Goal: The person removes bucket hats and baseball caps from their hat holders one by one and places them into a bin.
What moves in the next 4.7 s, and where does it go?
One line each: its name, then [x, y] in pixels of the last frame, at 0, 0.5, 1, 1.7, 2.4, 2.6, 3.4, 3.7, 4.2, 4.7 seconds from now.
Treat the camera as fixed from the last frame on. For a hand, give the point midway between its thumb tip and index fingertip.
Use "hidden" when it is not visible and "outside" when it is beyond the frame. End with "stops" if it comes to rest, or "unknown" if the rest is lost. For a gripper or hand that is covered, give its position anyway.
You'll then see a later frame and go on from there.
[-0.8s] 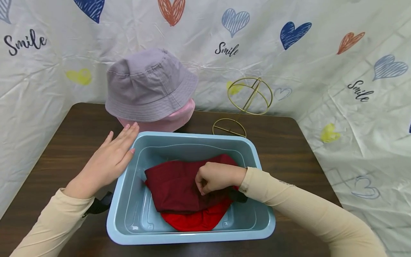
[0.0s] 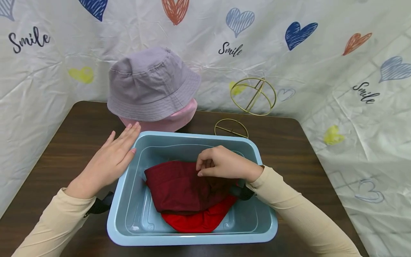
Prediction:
right hand: [204, 175] [198, 161] [197, 147] [190, 133] [182, 116] [179, 110] [175, 89] [174, 80] [169, 69] [161, 60]

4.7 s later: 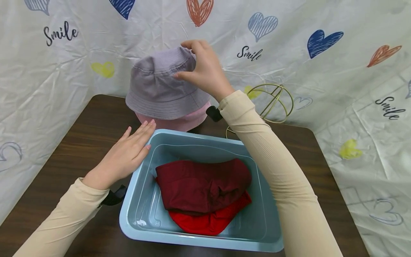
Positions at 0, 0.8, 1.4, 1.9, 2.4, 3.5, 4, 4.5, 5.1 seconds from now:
lavender bucket hat: [168, 84] [165, 90] [166, 94] [166, 94] [168, 89] [182, 97] [189, 97] [203, 99] [211, 101]
right hand: [183, 61] [173, 69] [178, 80] [181, 77] [189, 70] [204, 94] [210, 94] [232, 100] [239, 108]

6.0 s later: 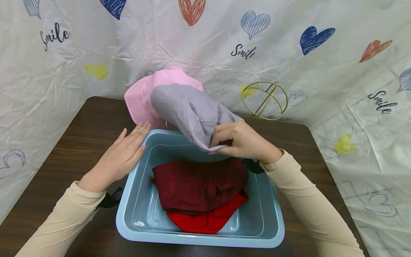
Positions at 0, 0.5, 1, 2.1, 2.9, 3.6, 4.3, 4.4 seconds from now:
lavender bucket hat: [193, 114] [198, 130] [201, 137] [202, 164] [198, 179] [200, 190] stops
right hand: [219, 153] [219, 164] [222, 172] [211, 214] [205, 167] [196, 183] [179, 179] [177, 182]

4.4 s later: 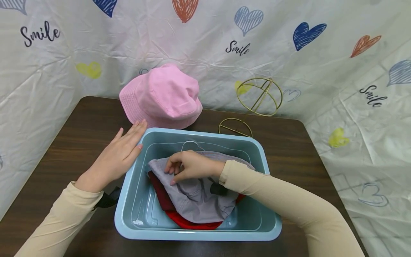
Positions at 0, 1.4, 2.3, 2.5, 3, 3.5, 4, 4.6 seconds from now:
right hand: [174, 179] [203, 179] [196, 154] [195, 143] [197, 119] [197, 109] [196, 101] [193, 94]

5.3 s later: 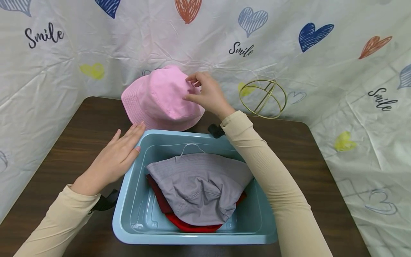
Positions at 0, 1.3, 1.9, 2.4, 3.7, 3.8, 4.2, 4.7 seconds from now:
pink bucket hat: [164, 98] [167, 99] [171, 91] [173, 96] [177, 102] [177, 103] [187, 115] [199, 131]
right hand: [191, 90] [196, 80] [205, 62] [189, 75] [201, 112] [202, 120] [207, 145] [209, 172]

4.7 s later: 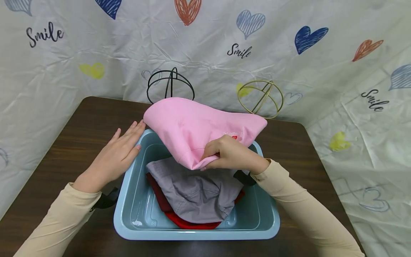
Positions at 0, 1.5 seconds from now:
pink bucket hat: [198, 129] [197, 177]
right hand: [208, 169] [202, 205]

